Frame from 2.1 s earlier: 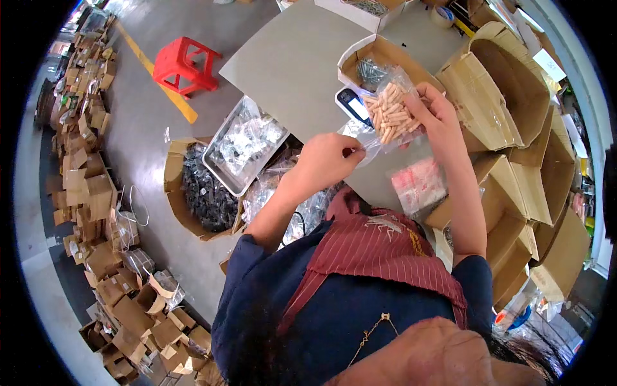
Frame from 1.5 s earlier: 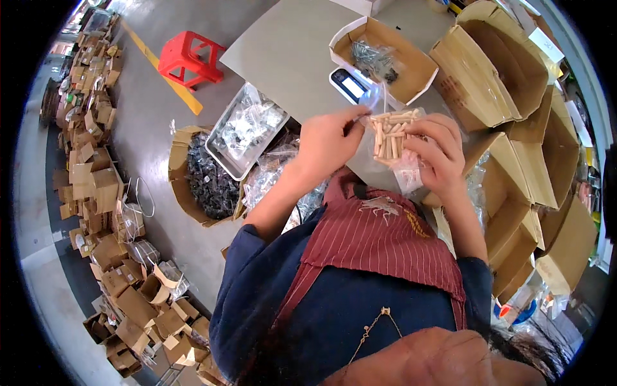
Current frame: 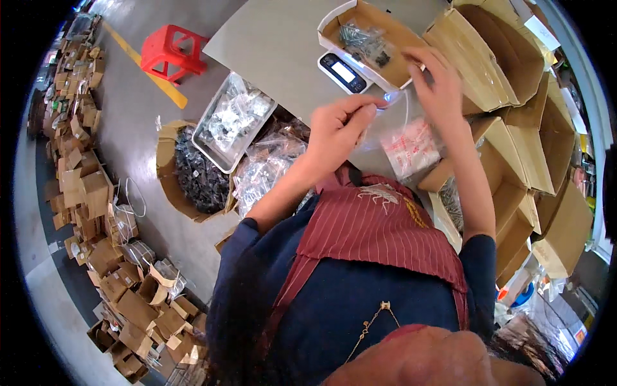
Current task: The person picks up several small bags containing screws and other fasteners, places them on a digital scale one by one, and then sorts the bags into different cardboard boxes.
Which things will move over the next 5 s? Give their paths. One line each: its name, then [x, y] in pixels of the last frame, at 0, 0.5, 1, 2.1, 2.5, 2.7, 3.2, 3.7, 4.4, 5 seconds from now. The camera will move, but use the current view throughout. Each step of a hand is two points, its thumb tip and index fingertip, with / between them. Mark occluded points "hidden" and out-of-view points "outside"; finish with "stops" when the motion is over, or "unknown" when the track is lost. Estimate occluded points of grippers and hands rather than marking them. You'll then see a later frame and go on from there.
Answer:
clear outer zip bag: [384, 118] [379, 132] [380, 123] [383, 123] [386, 142] [387, 144] [378, 144] [371, 133] [377, 128] [364, 133]
small bag of bluish screws: [359, 40] [358, 42] [400, 71] [437, 134] [410, 131] [402, 137] [385, 134] [371, 132] [376, 129] hidden
small bag of metal nuts: hidden hidden [371, 43] [371, 43] [371, 43] [371, 43] [371, 43] [369, 48] [398, 67] hidden
left hand: [371, 112]/[381, 105] [370, 127]/[375, 122] [372, 118]/[379, 116] [375, 123]/[378, 110] [380, 126]/[385, 113] [379, 127]/[382, 114] [373, 123]/[381, 108] [360, 128]/[357, 125] [373, 112]/[368, 112] [347, 113]/[345, 109]
right hand: [414, 69]/[408, 52] [356, 40]/[367, 38] [425, 67]/[413, 56] [454, 149]/[458, 153] [420, 130]/[424, 121] [416, 133]/[418, 127] [394, 150]/[390, 129] [381, 41]/[373, 31] [412, 83]/[406, 81] [382, 119]/[389, 120]

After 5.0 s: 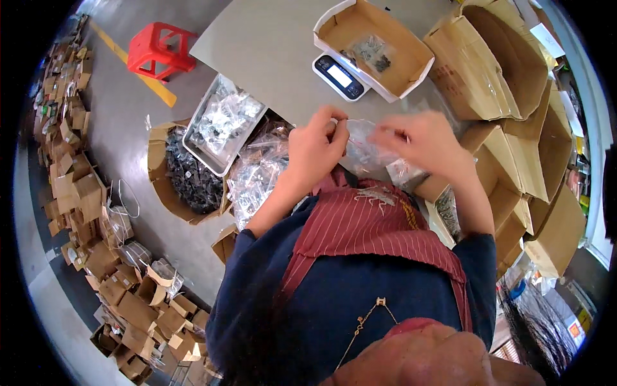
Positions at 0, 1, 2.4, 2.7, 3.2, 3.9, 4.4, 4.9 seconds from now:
clear outer zip bag: [362, 147] [370, 151] [373, 146] [372, 148] [367, 146] [355, 144] [348, 134] [347, 130]
small bag of black parts: [382, 63] [384, 144] hidden hidden hidden hidden hidden hidden
small bag of thin gray screws: [365, 50] [365, 50] [401, 68] [402, 117] [376, 147] hidden hidden hidden
left hand: [345, 125]/[343, 120] [371, 121]/[361, 125] [366, 121]/[359, 122] [372, 117]/[366, 124] [362, 133]/[355, 138] [345, 135]/[345, 133] [340, 130]/[343, 123] [342, 124]/[341, 122]
right hand: [382, 134]/[389, 133] [390, 138]/[386, 142] [416, 66]/[403, 66] [412, 119]/[400, 112] [382, 159]/[391, 149] [393, 160]/[395, 150] [363, 151]/[367, 143] [364, 143]/[367, 135]

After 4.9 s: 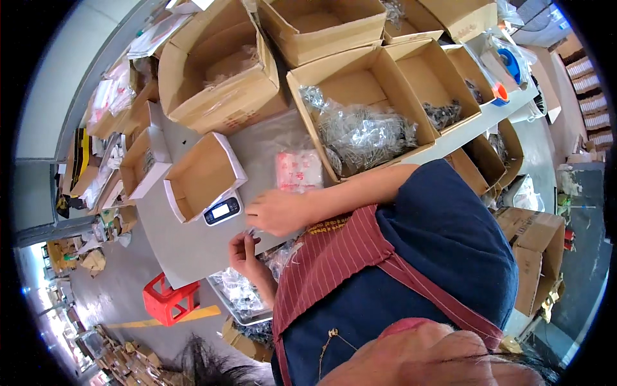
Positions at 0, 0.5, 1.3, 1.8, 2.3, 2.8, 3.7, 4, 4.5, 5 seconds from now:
clear outer zip bag: [254, 233] [258, 247] [265, 268] [273, 284] [172, 250] [173, 252] stops
small bag of wooden dowels: hidden hidden hidden hidden hidden hidden [224, 34] [258, 18] [396, 104] [387, 112]
small bag of bluish screws: hidden hidden hidden hidden hidden hidden [321, 57] [329, 24] [376, 97] [366, 114]
left hand: [247, 236]/[246, 235] [256, 237]/[254, 235] [259, 268]/[259, 268] [300, 255]/[261, 246] [187, 246]/[175, 253] [178, 66]/[175, 63] [215, 34]/[220, 34] [237, 11]/[260, 10] [375, 83]/[380, 90] [355, 89]/[371, 103]
right hand: [265, 226]/[260, 221] [264, 238]/[255, 230] [287, 231]/[281, 232] [258, 263]/[253, 265] [347, 118]/[336, 115] [390, 29]/[380, 27] [325, 57]/[314, 61] [328, 24]/[325, 20] outside [403, 49]/[401, 50]

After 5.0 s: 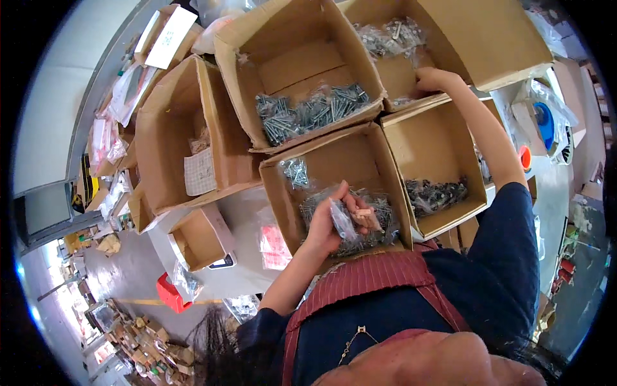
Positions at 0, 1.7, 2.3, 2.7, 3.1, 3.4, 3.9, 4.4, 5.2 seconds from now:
small bag of wooden dowels: [366, 217] [401, 233] [374, 241] [365, 255] [336, 282] [318, 290] [307, 299] [249, 279] [193, 251]
small bag of bluish screws: [342, 219] [385, 238] [360, 248] [348, 265] [324, 293] [308, 301] [304, 310] [255, 281] [203, 241]
small bag of metal nuts: [410, 96] [388, 196] [355, 208] [344, 224] [321, 280] [305, 290] [301, 296] hidden hidden
small bag of black parts: hidden hidden [416, 194] [425, 191] [328, 251] [311, 264] hidden hidden hidden
small bag of thin gray screws: hidden hidden hidden hidden hidden [359, 211] [310, 279] [200, 227] [200, 232]
left hand: [336, 183]/[351, 203] [402, 206]/[401, 203] [368, 216]/[372, 209] [361, 231]/[364, 227] [330, 258]/[335, 245] [307, 271]/[314, 257] [294, 278]/[299, 260] [202, 231]/[196, 221] [289, 251]/[284, 239]
right hand: [418, 91]/[416, 88] [469, 175]/[463, 169] [413, 185]/[414, 167] [432, 198]/[430, 192] [385, 196]/[381, 180] [368, 204]/[365, 192] [325, 268]/[321, 260] [352, 217]/[349, 215] [328, 260]/[322, 252]

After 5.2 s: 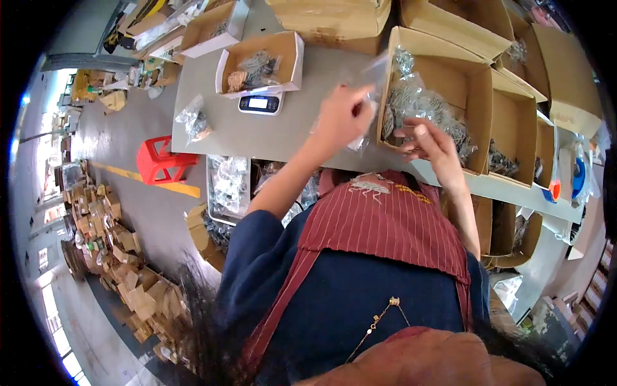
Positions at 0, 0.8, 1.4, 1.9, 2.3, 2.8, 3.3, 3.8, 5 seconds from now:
small bag of thin gray screws: [262, 65] [262, 65] [262, 65] [262, 65] [262, 65] [262, 65] [260, 65] [252, 67] [291, 91]
clear outer zip bag: [366, 92] [355, 150] [371, 161] [367, 162] [367, 157] [293, 125] [271, 141] [276, 133] [265, 137]
left hand: [370, 111]/[376, 94] [350, 134]/[350, 122] [373, 140]/[372, 149] [369, 138]/[369, 152] [363, 141]/[363, 146] [319, 147]/[312, 136] [254, 154]/[251, 147] [271, 131]/[271, 129] [255, 118]/[262, 115]
right hand: [422, 128]/[411, 124] [372, 159]/[369, 155] [377, 149]/[378, 157] [375, 144]/[376, 151] [370, 141]/[373, 146] [334, 141]/[313, 121] [268, 77]/[264, 66] [255, 53]/[255, 58] [295, 69]/[287, 75]

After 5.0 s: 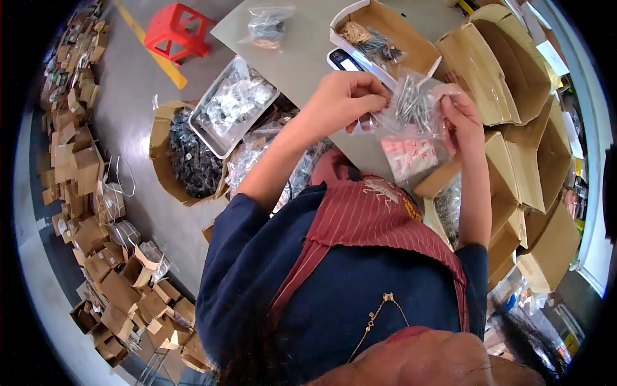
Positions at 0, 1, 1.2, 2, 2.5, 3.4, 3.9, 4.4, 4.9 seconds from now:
small bag of thin gray screws: [415, 104] [405, 132] [397, 127] [379, 110] [394, 119] [393, 140] [396, 151] [402, 151] [408, 162]
clear outer zip bag: [371, 124] [371, 130] [384, 128] [352, 92] [367, 119] [370, 130] [380, 125] [385, 128] [356, 111]
left hand: [383, 102]/[385, 102] [386, 111]/[388, 112] [381, 116]/[383, 112] [357, 108]/[354, 105] [367, 119]/[367, 114] [369, 120]/[367, 119] [376, 126]/[379, 113] [384, 128]/[387, 121] [384, 123]/[387, 115]
right hand: [443, 100]/[432, 96] [438, 132]/[426, 120] [413, 142]/[406, 131] [399, 118]/[402, 110] [411, 134]/[414, 127] [411, 158]/[401, 154] [422, 166]/[416, 163] [404, 173]/[410, 135] [428, 153]/[418, 153]

